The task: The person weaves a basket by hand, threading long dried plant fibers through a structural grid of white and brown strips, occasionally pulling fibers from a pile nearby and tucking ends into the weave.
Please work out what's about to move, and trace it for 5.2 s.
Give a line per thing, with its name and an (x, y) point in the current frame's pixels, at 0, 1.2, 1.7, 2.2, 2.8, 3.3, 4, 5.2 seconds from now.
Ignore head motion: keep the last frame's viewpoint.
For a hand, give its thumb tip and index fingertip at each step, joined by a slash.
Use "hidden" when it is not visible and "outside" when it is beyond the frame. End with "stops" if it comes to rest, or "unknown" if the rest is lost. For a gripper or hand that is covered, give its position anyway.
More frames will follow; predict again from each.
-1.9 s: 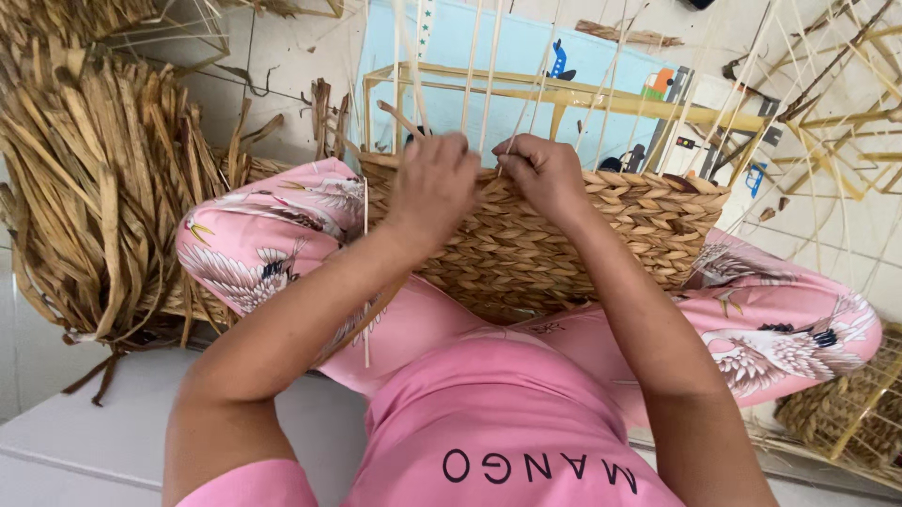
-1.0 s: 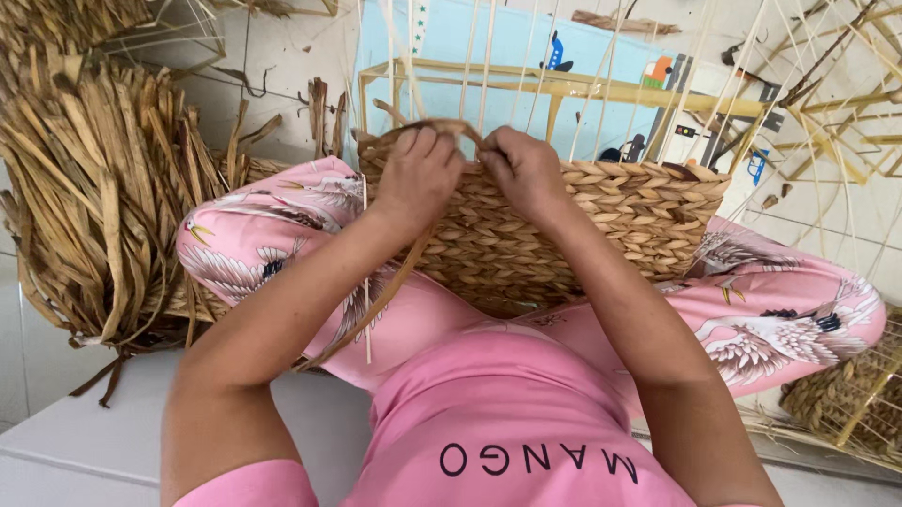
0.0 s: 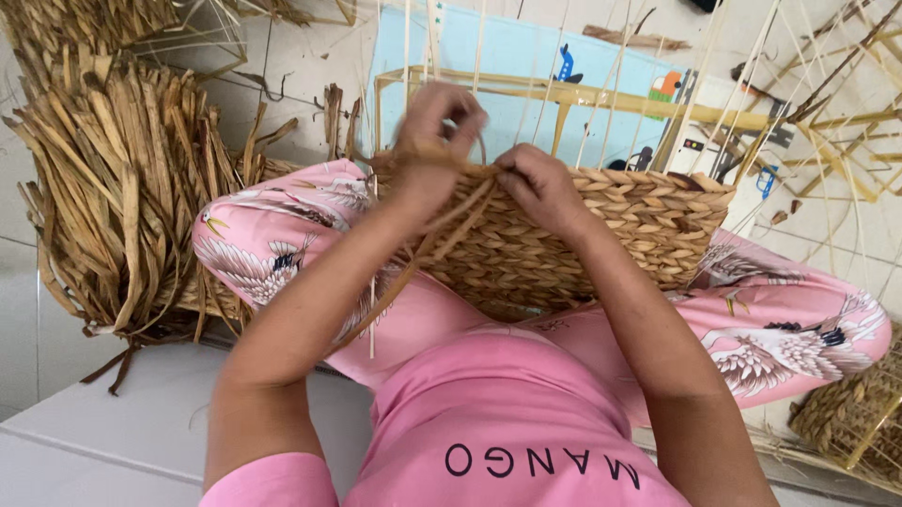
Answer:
woven basket with frame: (552, 221) (555, 219) (558, 219) (558, 223) (561, 223) stops
dried fiber strand: (437, 162) (459, 160) (421, 152) (371, 129) (359, 111) (441, 154) (435, 129) (382, 100)
left hand: (476, 121)/(469, 118) (436, 157)/(444, 151) (483, 133)/(478, 125) (432, 186)/(445, 142) (442, 189)/(442, 182) (422, 158)/(411, 146) (422, 134)/(445, 140) (404, 180)/(406, 153)
right hand: (500, 173)/(501, 164) (467, 166)/(473, 151) (487, 171)/(492, 164) (474, 170)/(472, 167) (484, 146)/(481, 144) (461, 163)/(468, 158) (466, 157)/(472, 149) (486, 117)/(492, 127)

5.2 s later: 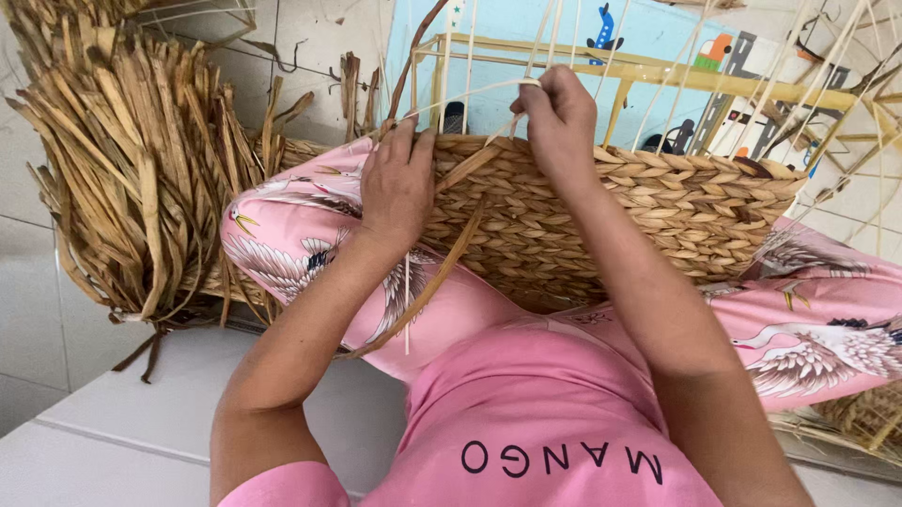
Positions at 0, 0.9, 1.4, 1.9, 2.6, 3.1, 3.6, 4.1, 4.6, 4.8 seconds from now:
long dried fiber strand: (430, 286) (426, 290) (393, 198) (277, 126) (295, 120) (311, 110) (325, 111) (351, 136) (346, 162) (342, 159)
dried fiber strand: (406, 70) (424, 139) (424, 139) (424, 139) (424, 139) (424, 139) (424, 139) (545, 29) outside outside
left hand: (424, 157)/(428, 128) (477, 254)/(459, 238) (406, 204)/(415, 180) (459, 154)/(459, 101) (478, 131)/(474, 133) (460, 137)/(464, 131) (429, 124)/(440, 116) (466, 106)/(482, 54) (443, 97)/(445, 116) (474, 135)/(487, 138)
right hand: (515, 87)/(522, 99) (502, 184)/(502, 177) (475, 181)/(471, 174) (474, 140)/(474, 136) (497, 141)/(491, 133) (501, 113)/(509, 123) (469, 130)/(479, 122) (496, 120)/(501, 112) (486, 121)/(489, 113) (484, 126)/(485, 125)

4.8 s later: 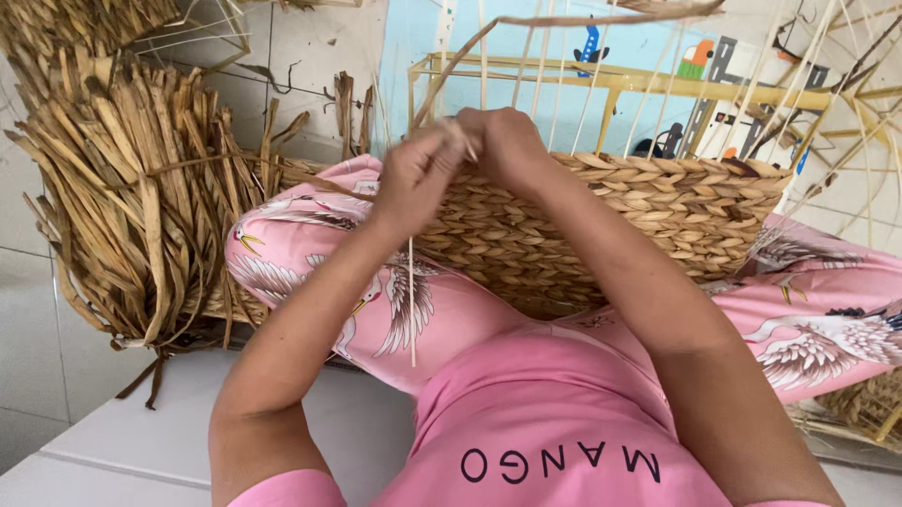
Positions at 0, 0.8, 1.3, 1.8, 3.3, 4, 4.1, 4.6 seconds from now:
long dried fiber strand: (331, 183) (300, 156) (287, 124) (366, 73) (360, 94) (323, 113) (288, 126) (379, 135)
dried fiber strand: (514, 21) (523, 43) (523, 43) (496, 42) (406, 213) (417, 171) (410, 182) (390, 174)
left hand: (460, 153)/(472, 156) (436, 151)/(437, 142) (402, 152)/(396, 136) (409, 193)/(405, 183) (373, 183)/(394, 151) (403, 159)/(425, 145) (390, 146)/(412, 108) (360, 121)/(354, 122)
right hand: (469, 143)/(471, 142) (466, 141)/(460, 133) (439, 149)/(449, 143) (446, 139)/(455, 135) (451, 156)/(454, 144) (436, 143)/(440, 141) (438, 145)/(441, 144) (435, 150)/(434, 146)

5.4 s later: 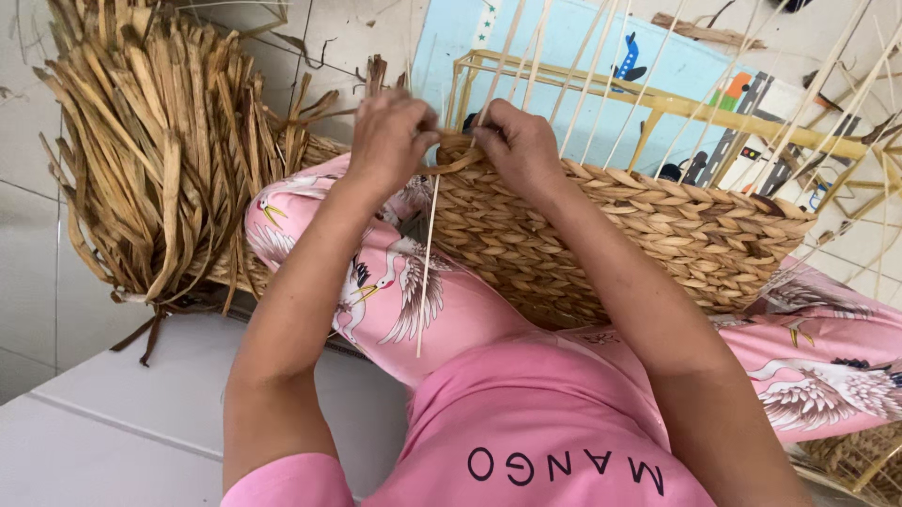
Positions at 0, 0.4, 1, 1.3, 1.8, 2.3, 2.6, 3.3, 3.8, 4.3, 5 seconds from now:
woven basket with frame: (616, 225) (614, 224) (605, 228) (606, 230) (603, 222) (607, 222) (607, 222) (591, 226) (547, 235) stops
long dried fiber strand: (448, 144) (451, 150) (450, 142) (438, 144) (413, 77) (434, 80) (446, 76) (432, 82) (428, 92) (431, 87) (363, 108)
left hand: (434, 129)/(427, 116) (453, 153)/(439, 146) (448, 141)/(453, 134) (446, 146)/(436, 140) (440, 105)/(447, 99) (441, 124)/(436, 94) (447, 108)/(461, 99) (447, 99)/(444, 100) (415, 90)/(417, 86) (398, 88)/(390, 90) (249, 172)/(230, 171)
right hand: (475, 135)/(482, 132) (479, 126)/(487, 128) (478, 129)/(490, 135) (461, 133)/(471, 120) (461, 129)/(469, 125) (466, 116)/(478, 104) (460, 130)/(462, 127) (460, 135)/(455, 129) (457, 137)/(454, 131) (457, 138)/(455, 129) (468, 136)/(466, 117)

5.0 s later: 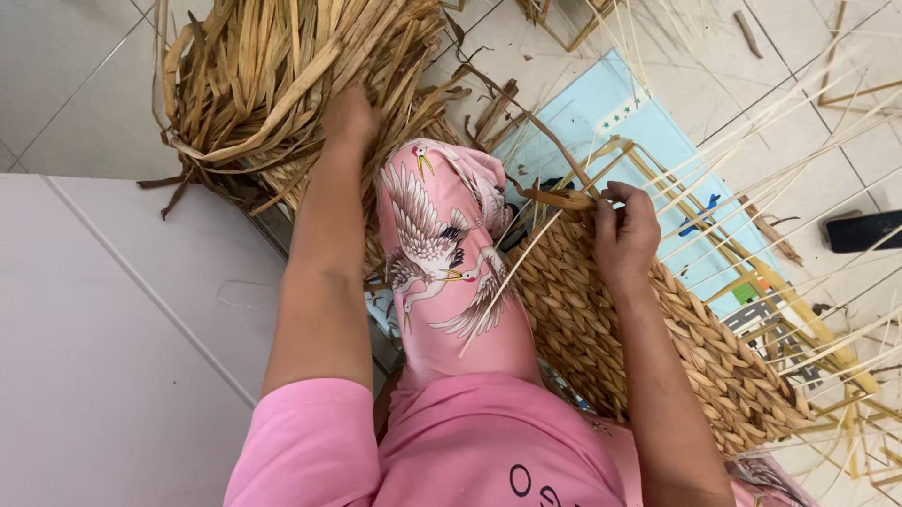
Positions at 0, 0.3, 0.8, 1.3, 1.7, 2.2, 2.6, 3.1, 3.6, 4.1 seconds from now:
woven basket with frame: (648, 317) (645, 324) (645, 322) (626, 303) (609, 294) (608, 294) (614, 300) (640, 301) (645, 307) (639, 309)
long dried fiber strand: (543, 130) (543, 130) (543, 130) (569, 105) (555, 114) (549, 126) (585, 155) (551, 163) (574, 138) (580, 150)
thick dried fiber strand: (381, 63) (397, 45) (635, 115) (654, 74) (534, 94) (537, 102) (635, 92) (699, 132) (689, 128) (680, 126)
left hand: (381, 114)/(365, 102) (386, 85)/(374, 77) (583, 107)/(598, 90) (584, 161)/(573, 158) (566, 156)/(564, 150) (559, 163)/(564, 154) (561, 153)/(560, 149) (571, 188)/(552, 178) (581, 170)/(585, 167) (597, 172)/(609, 178)
right hand: (604, 201)/(614, 185) (611, 191)/(615, 178) (654, 169)/(671, 155) (618, 159)/(623, 151) (570, 165)/(577, 159) (576, 172)/(582, 172) (579, 184)/(570, 174) (592, 209)/(599, 200) (584, 207)/(593, 199) (609, 197)/(618, 184)

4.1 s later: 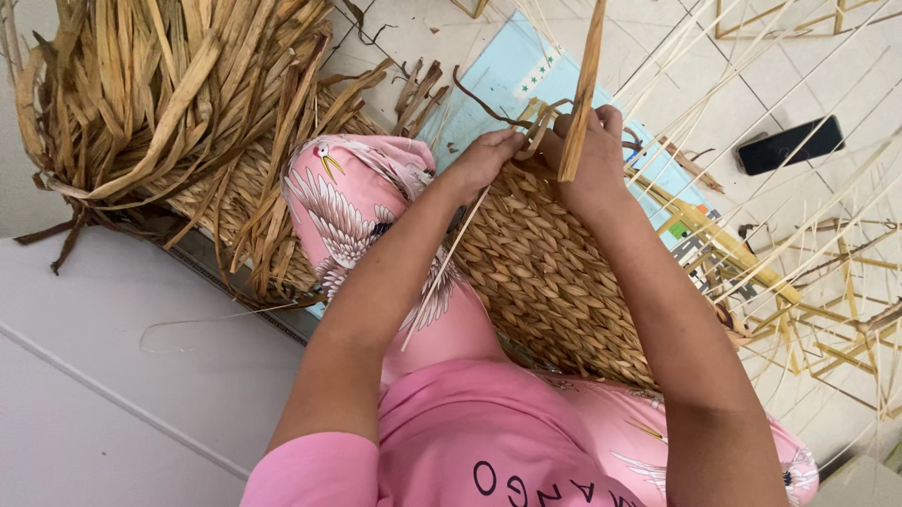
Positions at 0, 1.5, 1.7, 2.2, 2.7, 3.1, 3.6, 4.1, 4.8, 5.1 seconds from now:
woven basket with frame: (585, 268) (615, 286) (619, 293) (621, 292) (624, 298) (620, 305) (617, 304) (617, 307) (623, 309) (631, 312)
long dried fiber strand: (500, 117) (522, 115) (541, 134) (540, 133) (558, 122) (561, 120) hidden hidden (599, 155) (599, 158)
thick dried fiber strand: (586, 77) (552, 104) (584, 104) (598, 106) (627, 120) (625, 123) (680, 305) (683, 328) (713, 352) (717, 356)
thin dried fiber strand: hidden hidden hidden hidden hidden hidden (819, 309) (637, 246) (641, 251) (649, 252)
left hand: (520, 138)/(534, 141) (521, 170)/(531, 170) (515, 181)/(526, 177) (536, 177)/(532, 166) (543, 171)/(547, 168) (541, 177)/(533, 176) (544, 179)/(542, 161) (535, 185)/(545, 185) (551, 193)/(557, 180) (553, 186)/(554, 175)
right hand: (533, 163)/(539, 148) (522, 310)/(525, 266) (522, 329)/(550, 279) (594, 248)/(598, 231) (543, 206)/(549, 177) (558, 218)/(564, 204) (671, 329)/(714, 301) (543, 232)/(559, 219) (564, 193)/(565, 167) (614, 185)/(579, 201)

